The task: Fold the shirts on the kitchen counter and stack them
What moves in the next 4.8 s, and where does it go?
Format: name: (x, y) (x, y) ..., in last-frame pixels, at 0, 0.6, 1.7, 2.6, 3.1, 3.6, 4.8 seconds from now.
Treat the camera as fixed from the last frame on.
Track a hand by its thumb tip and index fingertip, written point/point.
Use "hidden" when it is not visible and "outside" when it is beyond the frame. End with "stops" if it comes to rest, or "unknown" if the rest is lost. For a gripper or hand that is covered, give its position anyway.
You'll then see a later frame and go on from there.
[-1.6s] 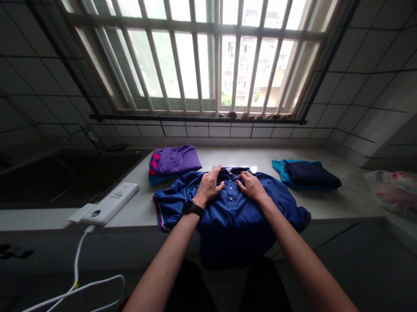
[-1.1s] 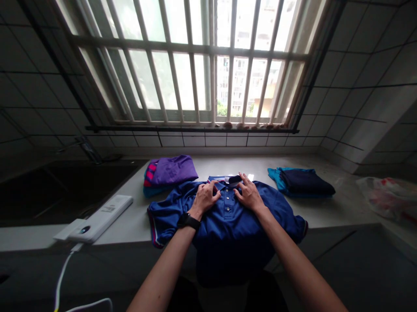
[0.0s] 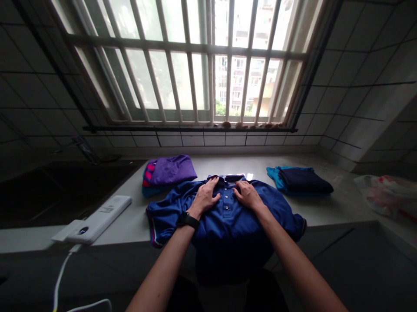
left hand: (218, 194)/(219, 178) (218, 193)/(220, 186) (217, 191)/(218, 185) (217, 190)/(218, 185) (217, 191)/(218, 184) (217, 191)/(218, 184) (164, 214)/(152, 215)
right hand: (233, 188)/(234, 190) (233, 190)/(230, 186) (295, 188)/(292, 194) (294, 176)/(291, 176) (262, 213)/(264, 217) (248, 197)/(245, 195) (247, 195)/(244, 188)

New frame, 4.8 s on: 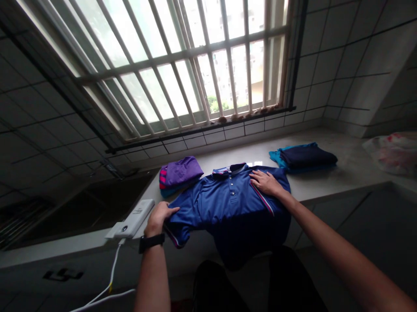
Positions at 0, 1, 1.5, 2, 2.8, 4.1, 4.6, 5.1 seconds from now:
blue polo shirt: (236, 205) (244, 206) (243, 209) (235, 205) (241, 200) (238, 202) (238, 194) (241, 196)
left hand: (182, 209)/(172, 211) (206, 189)/(195, 188) (212, 168)/(208, 168) (197, 194)/(196, 191) (208, 182)/(215, 180) (213, 205)/(210, 195) (221, 209)/(210, 201) (217, 208)/(213, 202)
right hand: (252, 181)/(249, 176) (255, 178)/(254, 168) (249, 172)/(248, 169) (268, 179)/(274, 183) (266, 170)/(261, 171) (266, 193)/(264, 183) (254, 174)/(248, 169) (266, 197)/(272, 185)

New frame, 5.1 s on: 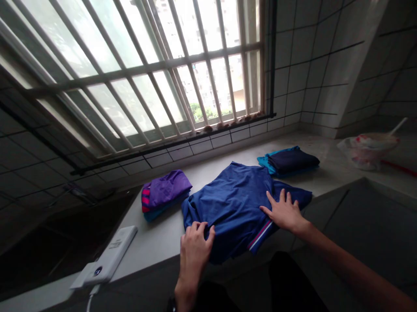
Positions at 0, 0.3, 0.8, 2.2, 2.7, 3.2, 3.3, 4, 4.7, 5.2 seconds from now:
blue polo shirt: (236, 208) (234, 208) (225, 208) (228, 190) (225, 200) (226, 210) (226, 209) (227, 195) (183, 163) (174, 173)
left hand: (211, 225)/(207, 218) (209, 219)/(206, 208) (221, 236)/(209, 225) (194, 189)/(192, 179) (218, 221)/(210, 215) (205, 250)/(219, 231) (200, 250)/(218, 234) (217, 194)/(207, 193) (173, 163)/(160, 152) unknown
right hand: (260, 206)/(265, 192) (254, 200)/(256, 190) (237, 183)/(234, 175) (254, 166)/(245, 157) (246, 195)/(239, 190) (259, 233)/(234, 217) (257, 231)/(235, 221) (240, 183)/(243, 178) (237, 188)/(236, 183) (237, 188)/(236, 185)

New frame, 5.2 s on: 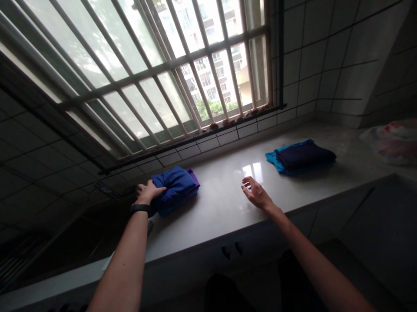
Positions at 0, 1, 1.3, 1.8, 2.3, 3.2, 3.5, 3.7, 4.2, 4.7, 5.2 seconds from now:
blue polo shirt: (180, 173) (168, 189) stops
dark navy T-shirt with patterned shoulders: (306, 156) (306, 156) (306, 156) (307, 154) (264, 145) (229, 186) (242, 190) (243, 189) (232, 187) (236, 190) (251, 200)
right hand: (243, 186)/(242, 183) (242, 188)/(241, 186) (242, 190)/(241, 190) (279, 157)/(285, 152) (262, 117)/(267, 129) (231, 136)/(237, 148) (242, 146)/(246, 156) (240, 151)/(239, 159) (269, 133)/(265, 128) (251, 201)/(246, 193) (257, 176)/(251, 169)

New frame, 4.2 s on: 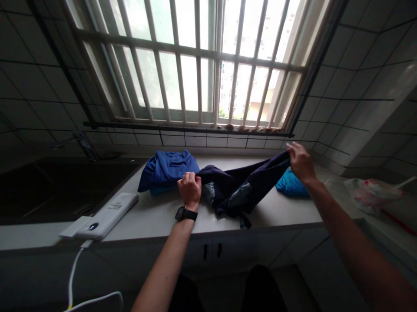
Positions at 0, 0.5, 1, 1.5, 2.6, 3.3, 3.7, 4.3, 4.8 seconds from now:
dark navy T-shirt with patterned shoulders: (238, 187) (237, 192) (251, 205) (251, 217) (251, 214) (255, 219) (249, 232) (235, 224) (233, 222)
left hand: (197, 176)/(199, 178) (218, 190)/(216, 188) (220, 191)/(219, 187) (222, 191)/(222, 190) (224, 200)/(221, 192) (212, 185)/(215, 185) (205, 170)/(203, 169) (199, 182)/(183, 185) (215, 186)/(216, 175)
right hand: (287, 151)/(283, 147) (249, 207)/(245, 198) (262, 185)/(257, 178) (244, 222)/(239, 209) (261, 169)/(257, 170) (273, 179)/(269, 177) (278, 219)/(274, 210) (281, 191)/(273, 189) (255, 188)/(258, 177)

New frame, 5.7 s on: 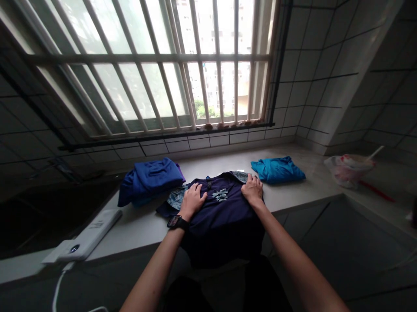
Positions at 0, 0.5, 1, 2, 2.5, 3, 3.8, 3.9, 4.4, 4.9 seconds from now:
left hand: (204, 193)/(201, 185) (192, 190)/(198, 186) (201, 191)/(199, 186) (204, 191)/(199, 180) (202, 190)/(197, 182) (204, 192)/(198, 184) (205, 190)/(204, 187) (208, 193)/(208, 194) (203, 193)/(205, 193) (201, 189)/(203, 189)
right hand: (247, 185)/(249, 175) (249, 181)/(249, 175) (250, 184)/(250, 174) (251, 185)/(251, 174) (249, 177)/(249, 178) (254, 181)/(250, 172) (250, 184)/(244, 177) (245, 187)/(237, 183) (240, 185)/(236, 185) (236, 190)/(229, 187)

